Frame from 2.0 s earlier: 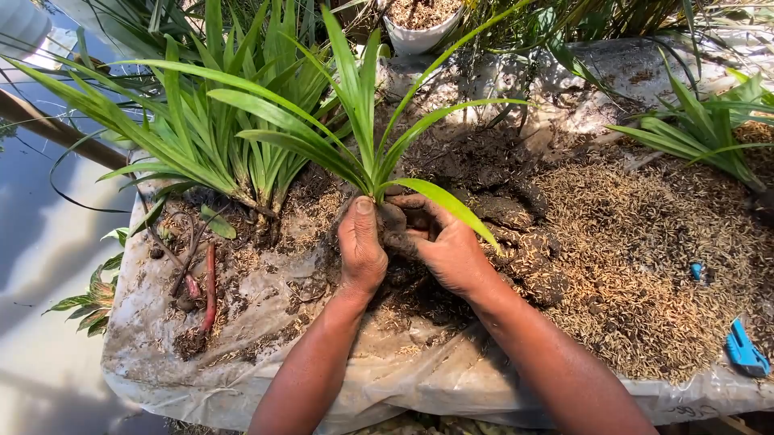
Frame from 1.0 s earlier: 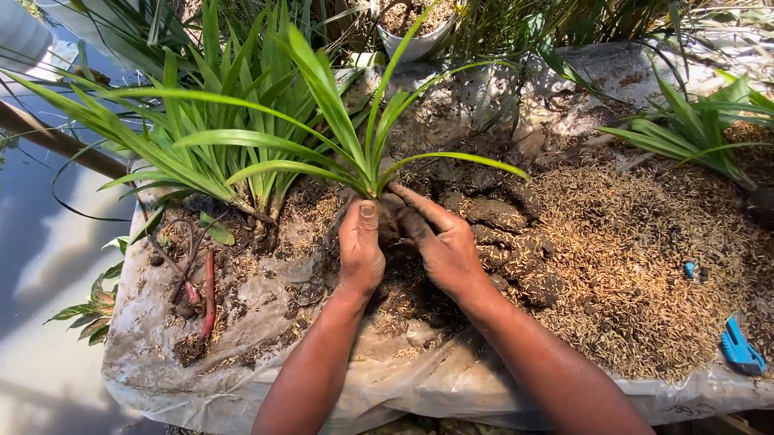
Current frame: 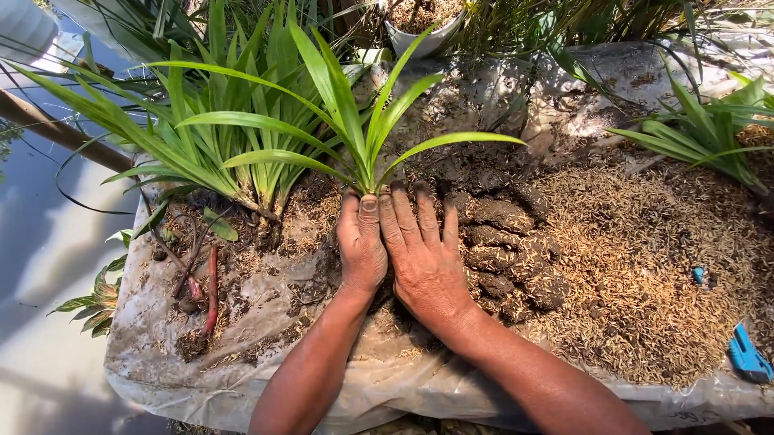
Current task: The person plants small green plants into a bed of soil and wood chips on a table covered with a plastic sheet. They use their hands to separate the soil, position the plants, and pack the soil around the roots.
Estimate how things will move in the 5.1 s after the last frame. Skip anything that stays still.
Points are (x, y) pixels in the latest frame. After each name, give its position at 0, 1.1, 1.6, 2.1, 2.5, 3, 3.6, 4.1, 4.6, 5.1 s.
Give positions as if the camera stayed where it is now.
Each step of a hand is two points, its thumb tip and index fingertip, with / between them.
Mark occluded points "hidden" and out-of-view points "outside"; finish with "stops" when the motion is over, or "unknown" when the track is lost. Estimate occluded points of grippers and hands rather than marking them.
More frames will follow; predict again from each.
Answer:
green long-leaved seedling with a mud root ball: (365, 169) (424, 232) (412, 228) (407, 228) (435, 202) (414, 223) (398, 216) (373, 178) (361, 181) (345, 186)
left hand: (369, 197)/(384, 197) (406, 217)/(415, 203) (386, 222)/(357, 185) (393, 217)/(398, 188) (386, 205)/(426, 189) (400, 229)/(432, 234) (385, 213)/(404, 220) (324, 197)/(373, 179) (315, 187)/(396, 180) (299, 214)/(382, 194)
right hand: (410, 253)/(380, 200) (438, 206)/(418, 187) (429, 220)/(418, 211) (438, 225)/(417, 239) (441, 219)/(422, 227) (473, 193)/(446, 170) (439, 203)/(416, 181) (398, 224)/(391, 202) (390, 227)/(388, 202) (394, 248)/(383, 211)

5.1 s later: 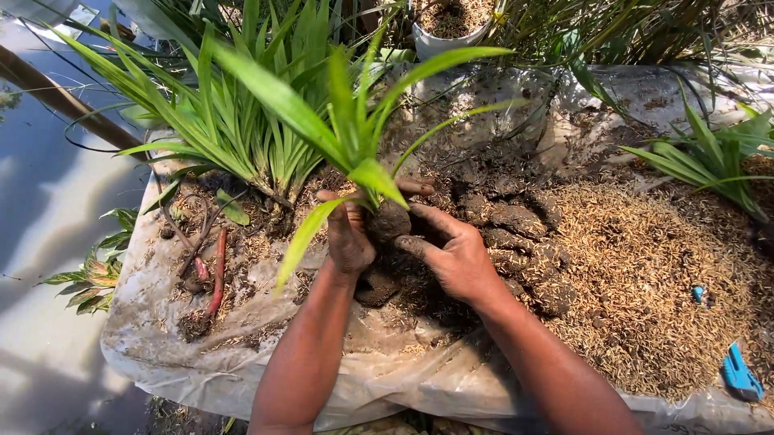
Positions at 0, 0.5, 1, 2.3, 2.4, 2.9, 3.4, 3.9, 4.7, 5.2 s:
green long-leaved seedling with a mud root ball: (370, 179) (344, 203) (341, 181) (371, 176) (368, 175) (374, 179) (395, 186) (353, 170) (650, 181) (680, 204)
left hand: (326, 201)/(406, 190) (401, 234)/(402, 212) (416, 193)/(405, 188) (391, 185)/(399, 200) (387, 188)/(395, 193) (362, 198)/(372, 177) (384, 199)/(395, 186) (358, 191)/(384, 162) (689, 212)/(642, 203) (667, 243)/(658, 238)
right hand: (411, 244)/(403, 207) (398, 255)/(396, 222) (416, 229)/(417, 198) (410, 239)/(412, 191) (420, 238)/(413, 191) (414, 238)/(404, 192) (416, 222)/(413, 199) (444, 223)/(466, 169) (575, 259)/(585, 242) (676, 259)/(648, 240)

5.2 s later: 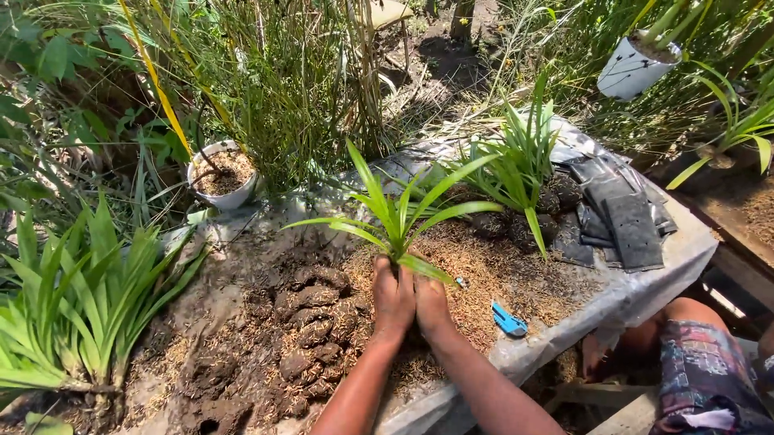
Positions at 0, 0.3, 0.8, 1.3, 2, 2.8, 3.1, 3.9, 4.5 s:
green long-leaved seedling with a mud root ball: (397, 236) (365, 233) (359, 239) (369, 244) (369, 245) (354, 253) (356, 252) (368, 257) (370, 261)
left hand: (403, 262)/(403, 260) (376, 257)/(376, 256) (389, 259)/(382, 256) (389, 252)/(382, 258) (395, 254)/(381, 256) (378, 241)/(373, 242) (390, 249)/(377, 253) (398, 249)/(384, 246) (401, 253)/(391, 252)
right hand: (410, 269)/(400, 265) (397, 283)/(399, 253) (413, 281)/(411, 265) (391, 283)/(392, 258) (407, 305)/(407, 292) (398, 288)/(401, 260) (406, 308)/(400, 289) (398, 300)/(396, 270) (420, 296)/(415, 284)

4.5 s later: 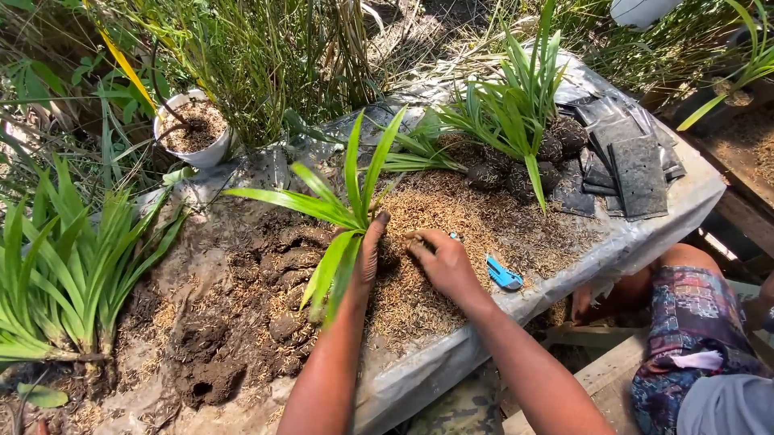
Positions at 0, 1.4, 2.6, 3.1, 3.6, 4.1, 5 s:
green long-leaved seedling with a mud root ball: (358, 220) (405, 190) (362, 197) (392, 214) (387, 211) (362, 206) (413, 200)
left hand: (390, 210)/(379, 209) (378, 212)/(384, 205) (385, 215)/(378, 217) (359, 220)/(350, 199) (373, 220)/(366, 201) (378, 220)/(381, 213) (384, 226)/(398, 219)
right hand: (411, 254)/(406, 242) (421, 198)/(406, 204) (399, 238)/(390, 217) (397, 226)/(393, 219) (397, 216)/(389, 207) (398, 220)/(390, 195) (423, 217)/(409, 215)

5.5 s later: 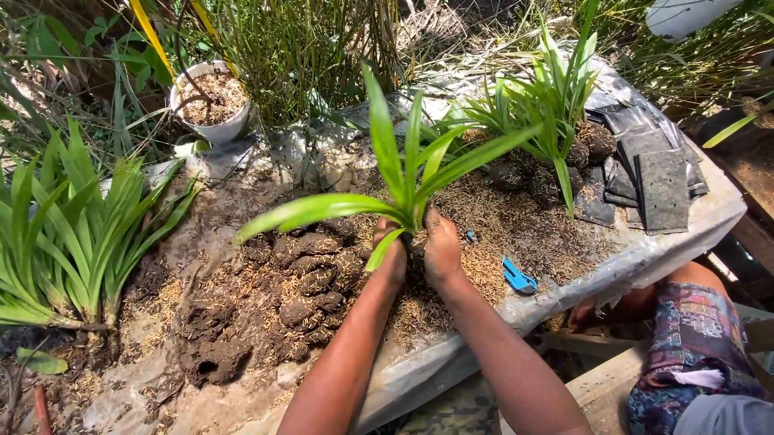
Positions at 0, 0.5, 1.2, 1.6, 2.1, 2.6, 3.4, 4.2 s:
green long-leaved seedling with a mud root ball: (409, 208) (405, 208) (402, 197) (398, 189) (366, 182) (368, 182) (366, 179) (403, 200)
left hand: (401, 215)/(414, 208) (389, 214)/(410, 216) (393, 212)/(406, 209) (394, 209)/(409, 214) (363, 204)/(373, 197) (382, 200)/(378, 201) (373, 205)/(382, 205) (394, 228)/(397, 219)
right hand: (429, 205)/(409, 222) (423, 199)/(405, 219) (412, 218)/(412, 196) (409, 219)/(406, 188) (402, 243)/(412, 211) (422, 227)/(419, 203) (421, 234)/(417, 203) (420, 216)/(415, 213)

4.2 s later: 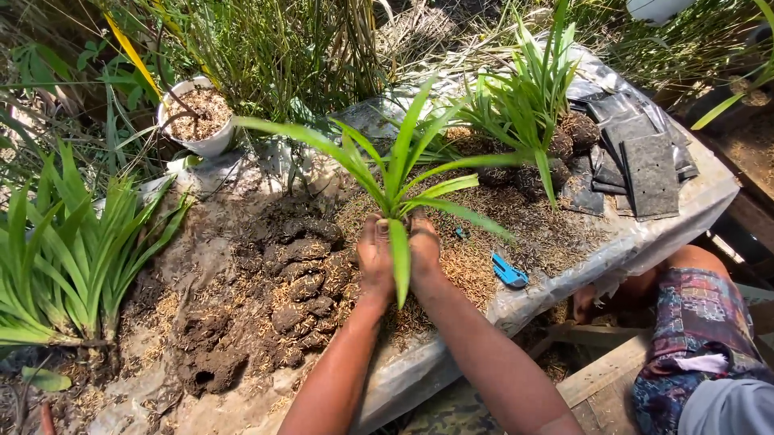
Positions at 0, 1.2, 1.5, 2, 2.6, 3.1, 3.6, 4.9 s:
green long-leaved seedling with a mud root ball: (393, 201) (385, 188) (373, 208) (393, 200) (388, 209) (383, 188) (420, 182) (601, 125)
left hand: (385, 229)/(389, 219) (366, 215)/(369, 198) (361, 221)/(372, 202) (389, 229)/(401, 212) (373, 231)/(396, 202) (399, 219)/(384, 207) (405, 218)/(402, 205) (415, 228)/(417, 228)
right hand: (411, 215)/(407, 213) (401, 219)/(392, 200) (394, 242)/(382, 226) (418, 199)/(419, 172) (418, 216)/(401, 194) (423, 203)/(423, 204) (404, 232)/(419, 210) (572, 171)/(605, 150)

